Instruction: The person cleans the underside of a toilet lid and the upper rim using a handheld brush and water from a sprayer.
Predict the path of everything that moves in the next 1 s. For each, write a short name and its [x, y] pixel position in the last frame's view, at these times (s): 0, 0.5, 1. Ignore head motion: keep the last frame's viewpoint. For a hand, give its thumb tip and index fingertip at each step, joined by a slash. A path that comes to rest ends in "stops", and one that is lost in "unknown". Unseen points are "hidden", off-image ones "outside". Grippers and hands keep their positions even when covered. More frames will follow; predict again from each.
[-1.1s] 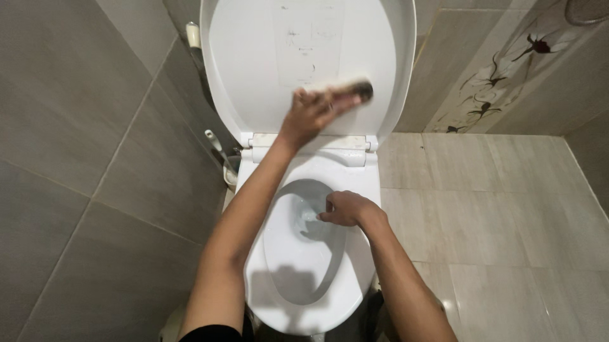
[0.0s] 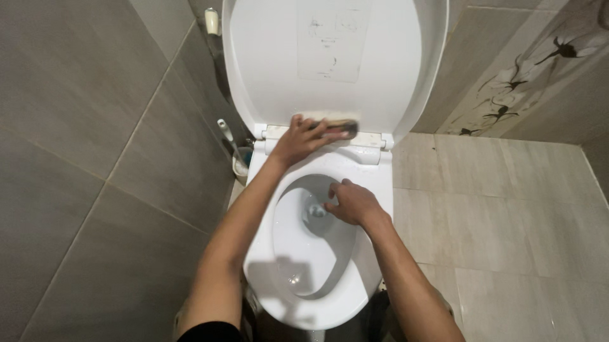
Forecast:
dark handheld scrub brush: [329, 127] [266, 45] [267, 127]
left hand: [324, 138]/[344, 133] [277, 70]/[278, 55] [276, 144]/[273, 122]

